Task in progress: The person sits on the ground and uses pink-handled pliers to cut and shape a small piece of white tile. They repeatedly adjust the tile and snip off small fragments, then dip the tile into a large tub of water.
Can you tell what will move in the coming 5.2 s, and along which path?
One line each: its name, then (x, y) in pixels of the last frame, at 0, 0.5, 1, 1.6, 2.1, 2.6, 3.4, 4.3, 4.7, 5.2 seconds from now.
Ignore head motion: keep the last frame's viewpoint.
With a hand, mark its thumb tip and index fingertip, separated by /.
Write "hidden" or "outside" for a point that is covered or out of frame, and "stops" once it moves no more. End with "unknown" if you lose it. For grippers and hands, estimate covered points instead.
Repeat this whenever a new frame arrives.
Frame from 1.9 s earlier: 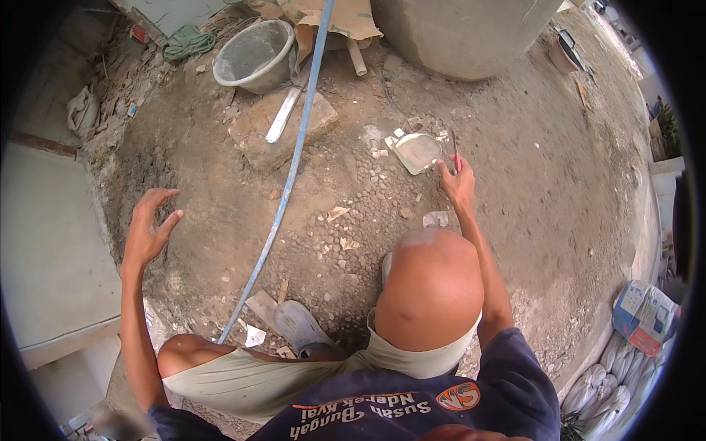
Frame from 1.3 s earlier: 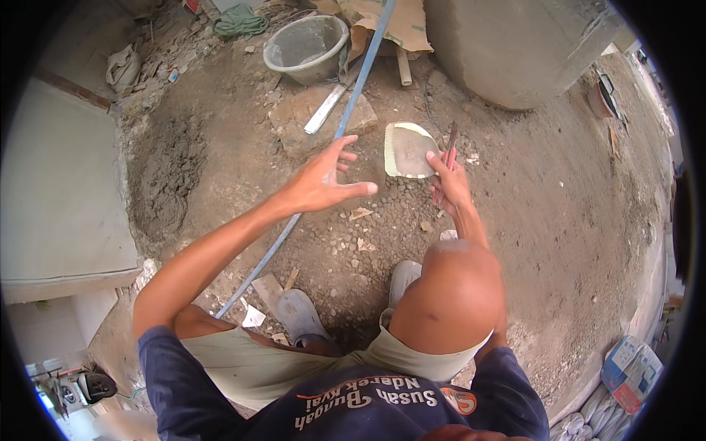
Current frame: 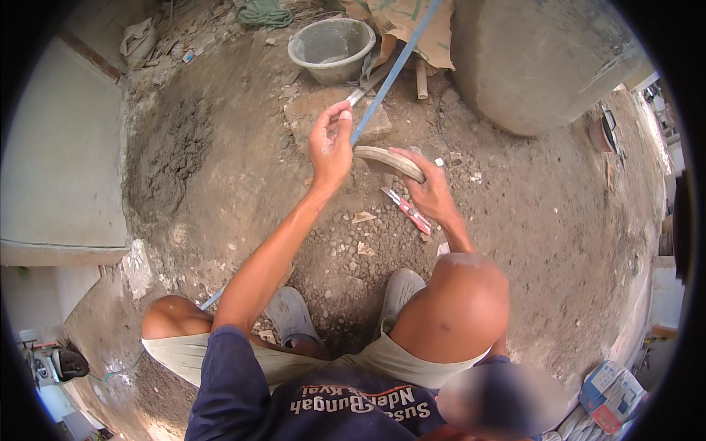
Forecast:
grey and white foam pad: (389, 163) (413, 135) (427, 152) (384, 176) (380, 184) (419, 183) (390, 183) (380, 212) (393, 195) (393, 200)
left hand: (351, 112)/(349, 104) (405, 156)/(398, 151) (397, 140)/(389, 131) (351, 129)/(371, 153) (353, 137)/(358, 154) unknown
right hand: (404, 180)/(392, 153) (417, 166)/(436, 145) (434, 171)/(449, 151) (386, 207)/(395, 173) (386, 195)/(390, 178) (427, 194)/(430, 185) (409, 212)/(414, 203) (385, 213)/(391, 197) (399, 200)/(405, 188) (413, 196)/(420, 184)

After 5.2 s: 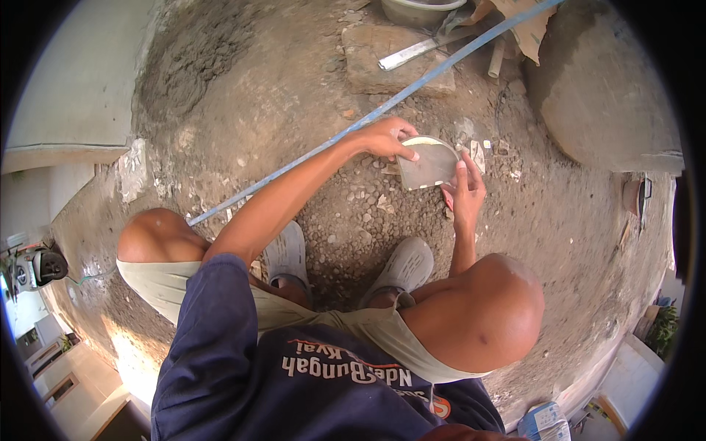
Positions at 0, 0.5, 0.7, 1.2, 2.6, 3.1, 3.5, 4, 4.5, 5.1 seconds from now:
grey and white foam pad: (428, 163) (403, 147) (410, 149) (414, 151) (415, 152) (409, 150) (412, 151) (413, 150) (406, 145) (412, 145)
pink-handled utility knife: (448, 198) (449, 183) (461, 190) (465, 174) (442, 163) (435, 157) (438, 161) (439, 161) (434, 155) (443, 152)
left hand: (419, 160)/(418, 144) (395, 147)/(394, 131) (403, 147)/(402, 129) (408, 154)/(401, 138) (409, 154)/(399, 144) (406, 152)/(396, 140) (406, 152)/(396, 139) (405, 151)/(396, 140) (405, 147)/(397, 136) (407, 149)/(404, 135)
right hand: (451, 167)/(460, 157) (444, 196)/(452, 191) (450, 194)/(455, 190) (439, 181)/(447, 175) (419, 178)/(428, 181) (416, 175)/(427, 177) (418, 179)/(427, 181) (414, 176)/(424, 178) (418, 178)/(423, 174) (424, 169)/(428, 162)

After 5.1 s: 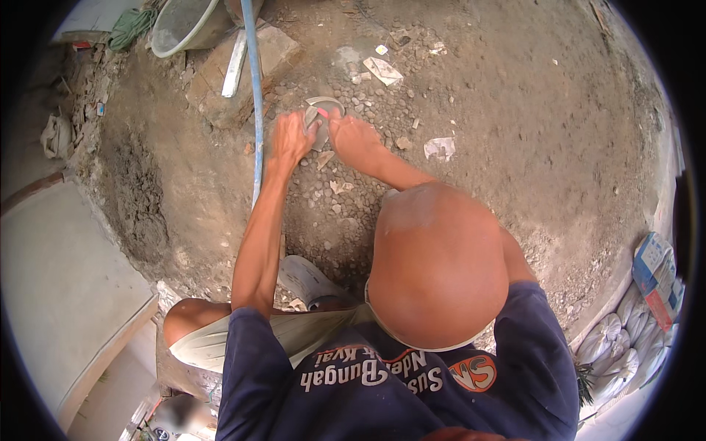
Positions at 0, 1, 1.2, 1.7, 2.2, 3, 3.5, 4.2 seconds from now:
pink-handled utility knife: (323, 114) (326, 123) (324, 120) (328, 130) (327, 122) (333, 128) (342, 131) (349, 137)
right hand: (341, 130)/(340, 120) (337, 138)/(342, 135) (334, 134)/(339, 132) (343, 145)/(345, 139) (345, 145)/(346, 136) (352, 146)/(353, 138) (359, 152)/(359, 136) (353, 155)/(363, 149)

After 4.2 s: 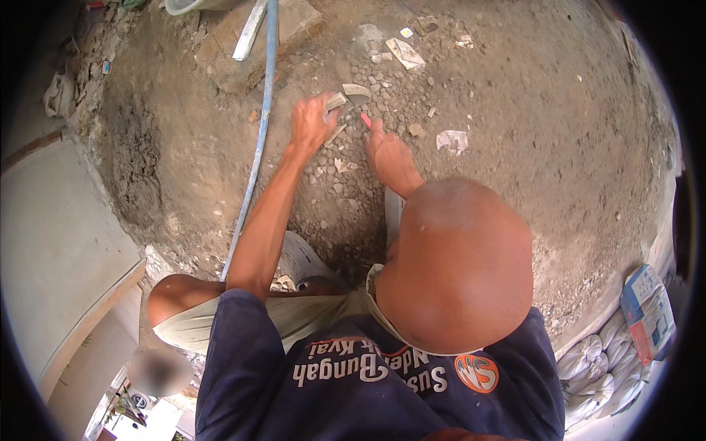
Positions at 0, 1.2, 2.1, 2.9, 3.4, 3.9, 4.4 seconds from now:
grey and white foam pad: (339, 107) (335, 112) (337, 116) (305, 67) (348, 63) (299, 56) (154, 28)
pink-handled utility knife: (365, 119) (370, 119) (378, 124) (405, 125) stops
small rounded grey foam piece: (357, 93) (357, 93) (357, 93) (357, 4) (394, 6) (521, 87) (143, 54)
left hand: (336, 110)/(333, 98) (334, 117)/(333, 99) (339, 120)/(334, 102) (311, 63)/(297, 54) (351, 65)/(334, 53) (298, 46)/(292, 39) (73, 115)/(95, 68)
right hand: (366, 138)/(377, 133) (370, 134)/(381, 127) (376, 140)/(380, 133) (365, 10)/(354, 17) (403, 8)/(392, 11) (527, 89)/(526, 94) outside

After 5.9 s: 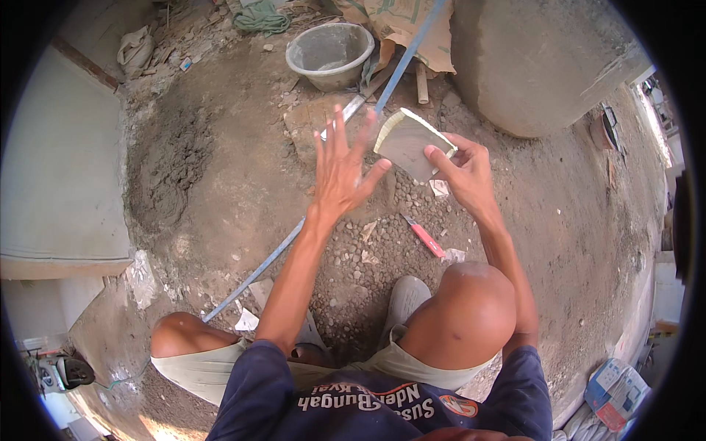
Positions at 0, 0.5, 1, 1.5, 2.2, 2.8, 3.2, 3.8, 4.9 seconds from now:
grey and white foam pad: (414, 144) (393, 177) (369, 235) (362, 215) (291, 137) stops
pink-handled utility knife: (426, 239) (426, 239) (426, 229) (415, 240) (373, 102) (319, 154) (316, 155) (313, 151) (314, 158)
left hand: (398, 174)/(376, 125) (397, 181)/(387, 169) (371, 229)/(354, 215) (368, 219)/(354, 208) (282, 114)/(282, 124) (283, 116)/(298, 125) (278, 118)/(295, 126) stops
right hand: (429, 153)/(427, 147) (426, 181)/(426, 167) (430, 245)/(433, 234) (415, 251)/(414, 244) (392, 110)/(383, 107) (325, 166)/(326, 158) (318, 168)/(321, 165) (315, 163)/(317, 161) (316, 169)/(318, 170)

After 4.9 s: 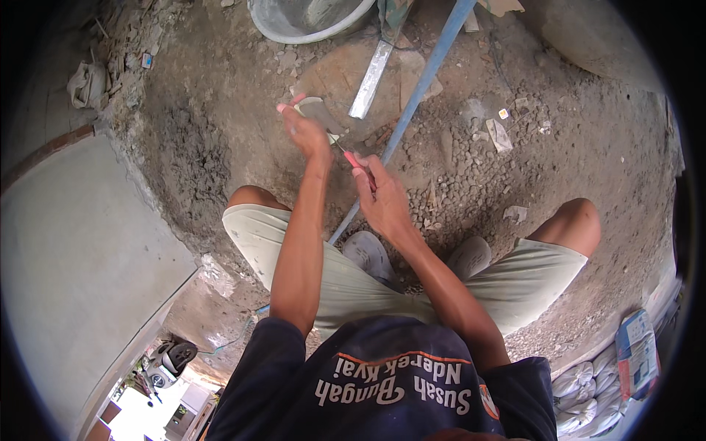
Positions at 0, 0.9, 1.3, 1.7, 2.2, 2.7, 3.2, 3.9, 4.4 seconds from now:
left hand: (277, 107)/(304, 96) (277, 107)/(304, 97) (277, 107)/(304, 97) (276, 106)/(304, 97) (276, 106)/(303, 96) (275, 107)/(303, 97) (274, 108)/(301, 96) (275, 108)/(303, 97) (300, 96)/(306, 99)

